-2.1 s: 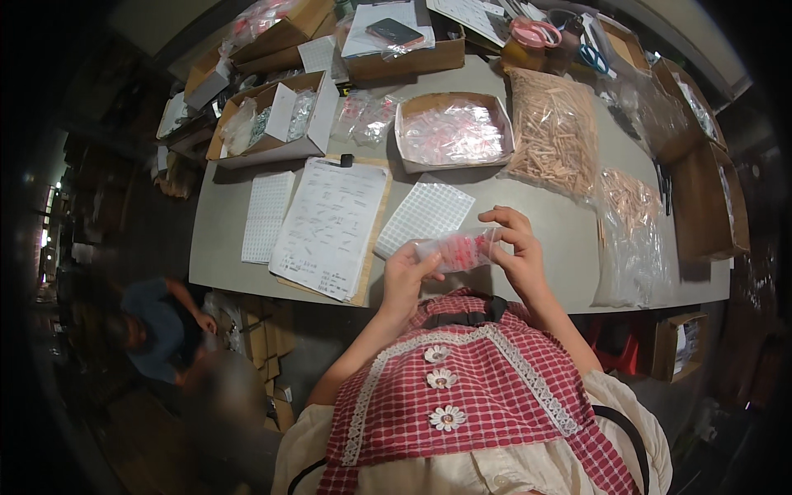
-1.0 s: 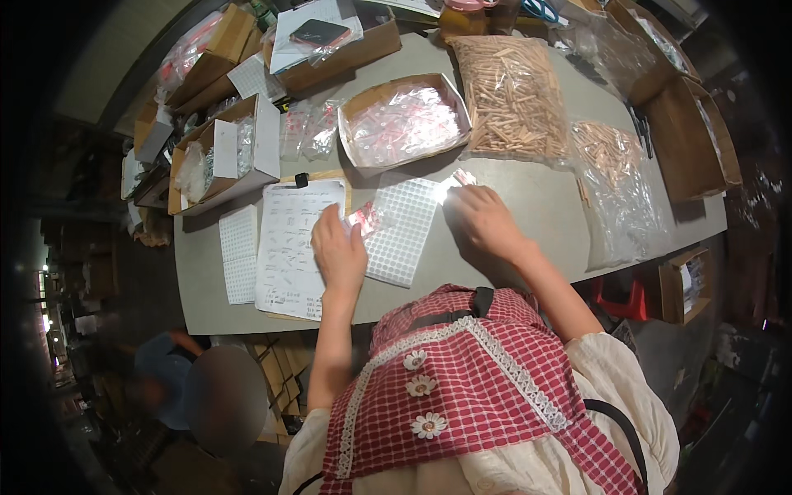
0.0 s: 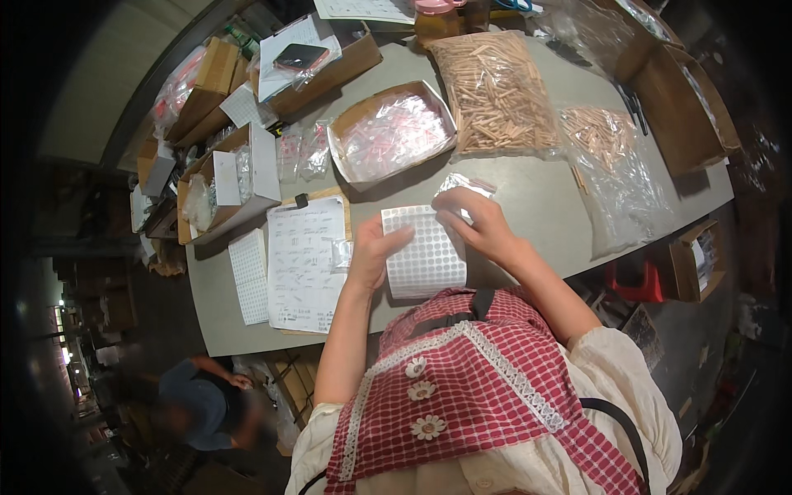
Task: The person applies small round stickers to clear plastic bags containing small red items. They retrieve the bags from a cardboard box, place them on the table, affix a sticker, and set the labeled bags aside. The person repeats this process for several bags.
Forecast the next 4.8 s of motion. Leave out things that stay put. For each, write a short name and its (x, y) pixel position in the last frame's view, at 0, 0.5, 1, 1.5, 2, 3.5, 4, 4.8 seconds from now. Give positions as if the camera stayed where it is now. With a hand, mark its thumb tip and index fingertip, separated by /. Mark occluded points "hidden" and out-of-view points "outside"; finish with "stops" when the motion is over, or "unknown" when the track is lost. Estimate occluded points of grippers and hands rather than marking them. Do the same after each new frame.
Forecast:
sheet of small round stickers: (424, 252) (449, 263) (456, 258) stops
left hand: (412, 228)/(414, 214) (443, 246)/(448, 236) (450, 245)/(453, 242) (455, 243)/(460, 237) (459, 247)/(465, 240) (456, 247)/(463, 240) (456, 248)/(462, 238) (453, 244)/(456, 242)
right hand: (443, 219)/(439, 205) (459, 235)/(456, 225) (489, 203)/(490, 198) (511, 227)/(504, 209) (480, 240)/(479, 233) (478, 233)/(477, 225) (476, 232)/(476, 229) (493, 209)/(493, 206)

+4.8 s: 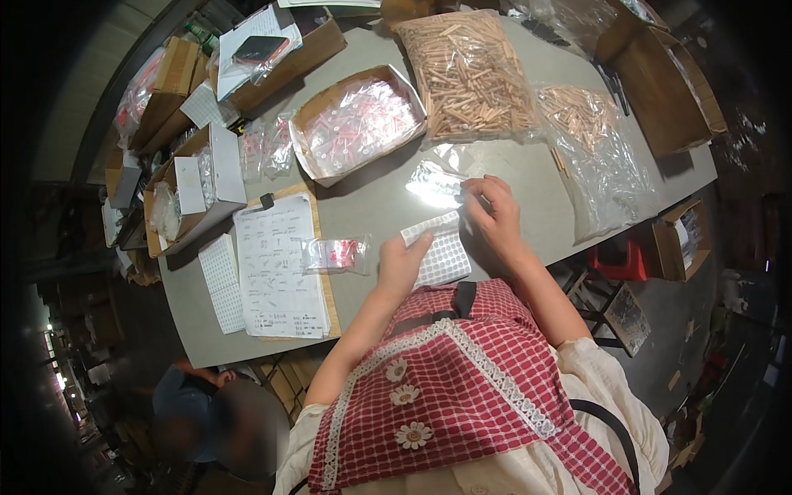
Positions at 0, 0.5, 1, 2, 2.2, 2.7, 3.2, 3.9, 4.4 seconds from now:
sheet of small round stickers: (437, 250) (432, 249) (428, 248) (420, 246) (422, 247) (429, 249) stops
small clear zip bag: (450, 157) (443, 154) (461, 154) (388, 112) hidden hidden hidden hidden hidden
left hand: (428, 236)/(432, 233) (419, 232)/(422, 231) (413, 230)/(416, 225) (408, 230)/(410, 221) (407, 230)/(412, 219) (416, 232)/(423, 217) (421, 234)/(429, 220) (428, 238)/(437, 227) (421, 234)/(428, 225)
right hand: (469, 197)/(470, 194) (462, 159)/(461, 150) (477, 159)/(476, 153) (411, 120)/(403, 106) (428, 196)/(416, 180) (443, 215)/(439, 209) (450, 219)/(444, 211) (450, 215)/(444, 208) (468, 195)/(461, 185)

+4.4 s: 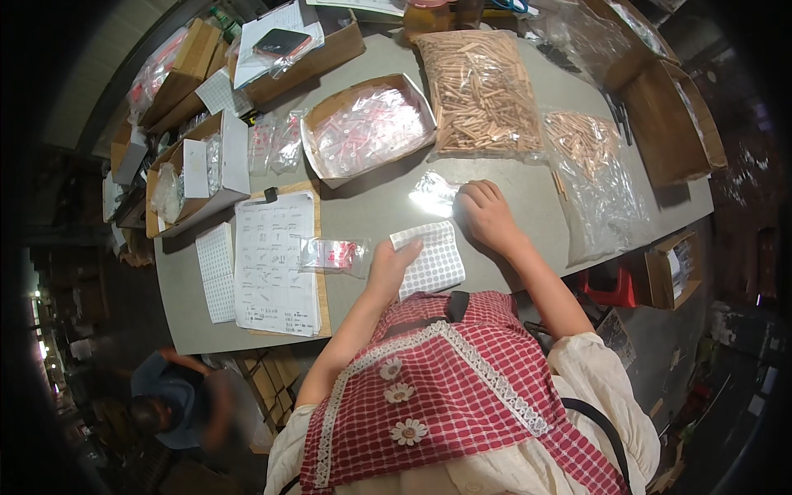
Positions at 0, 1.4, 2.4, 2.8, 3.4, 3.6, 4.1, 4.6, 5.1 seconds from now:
right hand: (468, 210)/(463, 200) (453, 215)/(452, 211) (451, 233)/(445, 223) (454, 229)/(448, 223) (452, 230)/(449, 225) (452, 228)/(450, 225) (449, 214)/(446, 213) (451, 222)/(447, 216) (444, 195)/(443, 185)

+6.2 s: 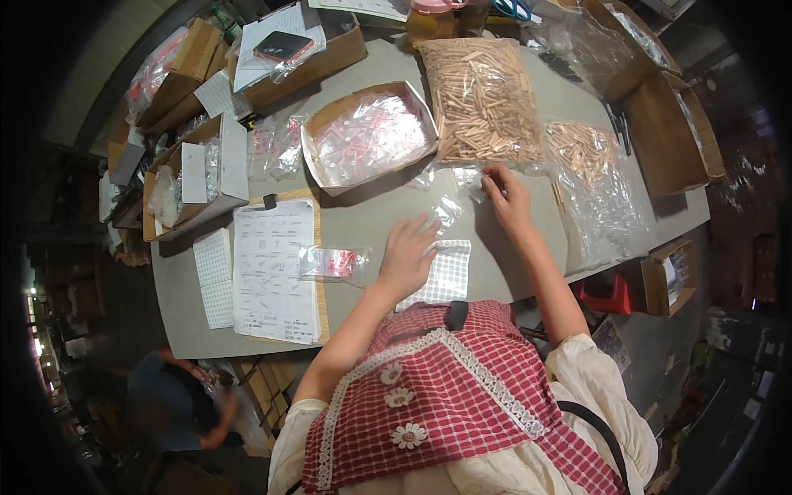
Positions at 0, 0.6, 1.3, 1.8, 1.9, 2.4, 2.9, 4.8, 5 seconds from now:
sheet of small round stickers: (439, 273) (439, 273) (439, 273) (411, 242) (369, 210) (355, 34) outside outside outside
small bunch of clear zip bags: (444, 214) (426, 206) (426, 206) (452, 198) (453, 199) (450, 193) hidden hidden hidden
small clear zip bag: (470, 182) (423, 172) (408, 145) hidden hidden hidden hidden hidden hidden
left hand: (433, 251)/(439, 227) (432, 250)/(438, 229) (432, 248)/(436, 233) (393, 225)/(392, 215) (347, 199)/(350, 189) (332, 22)/(341, 25) outside outside outside
right hand: (481, 183)/(483, 175) (438, 191)/(432, 180) (432, 161)/(429, 144) (466, 189)/(469, 191) (470, 187)/(470, 189) (460, 195)/(463, 197) (451, 215)/(455, 214) (435, 241)/(434, 235) (441, 222)/(443, 217)

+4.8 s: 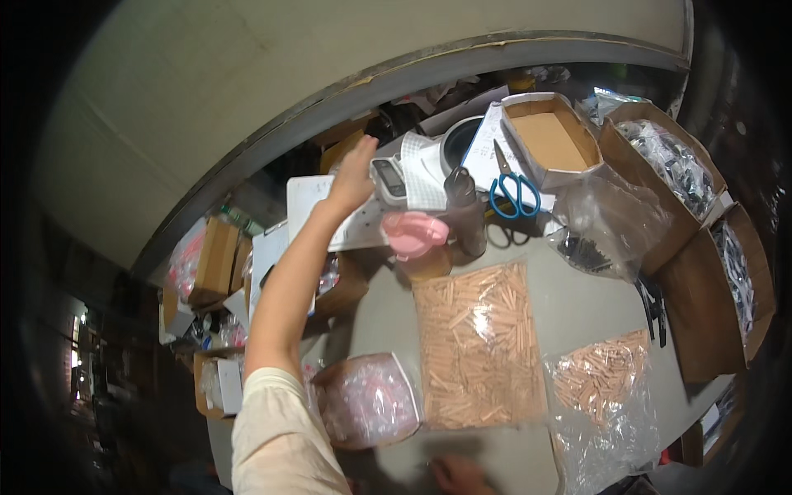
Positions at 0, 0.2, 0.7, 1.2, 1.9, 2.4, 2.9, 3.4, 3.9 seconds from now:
stack of clear bags with red items: (339, 476) (339, 476) (339, 476) (344, 484) (356, 487) (368, 494) (383, 494) outside (379, 486)
small bunch of clear zip bags: hidden hidden (408, 470) (377, 493) (392, 489) (405, 478) hidden hidden hidden
left hand: (363, 175)/(373, 139) (325, 257)/(318, 218) (379, 487)/(363, 481) (370, 486)/(364, 489) (389, 490)/(383, 490) (402, 493)/(399, 493) (417, 492)/(413, 493) outside/(373, 478) (403, 479)/(377, 462)
right hand: (433, 470)/(435, 462) (442, 454)/(445, 448) (412, 474)/(414, 473) (381, 490)/(383, 486) (391, 486)/(395, 486) (408, 480)/(414, 474) (418, 482)/(415, 478) (385, 490)/(394, 489) (373, 482)/(381, 478)

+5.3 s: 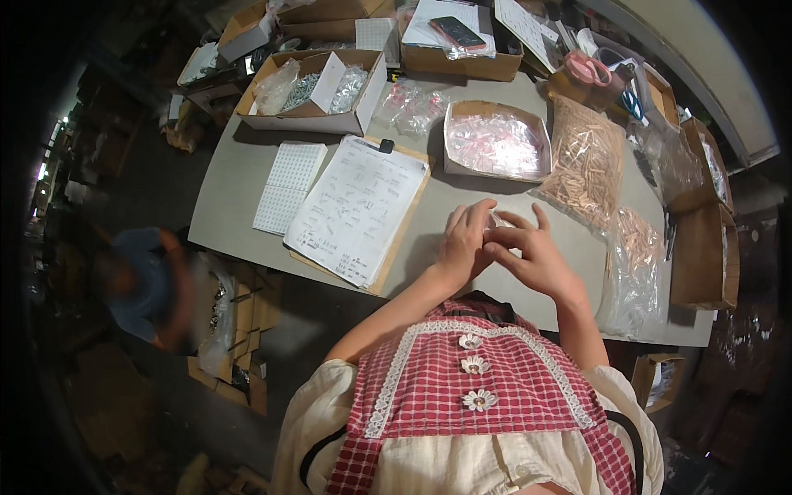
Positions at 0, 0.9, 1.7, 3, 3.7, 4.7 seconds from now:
stack of clear bags with red items: (490, 235) (491, 260) (489, 271) (526, 237) (518, 236) (497, 200)
left hand: (500, 239)/(492, 205) (490, 242)/(487, 240) (490, 251)/(487, 250) (345, 198)/(334, 175) stops
right hand: (490, 250)/(485, 243) (510, 256)/(512, 241) (499, 258)/(502, 256) (562, 242)/(553, 245) (546, 244)/(541, 248) (531, 203)/(514, 192)

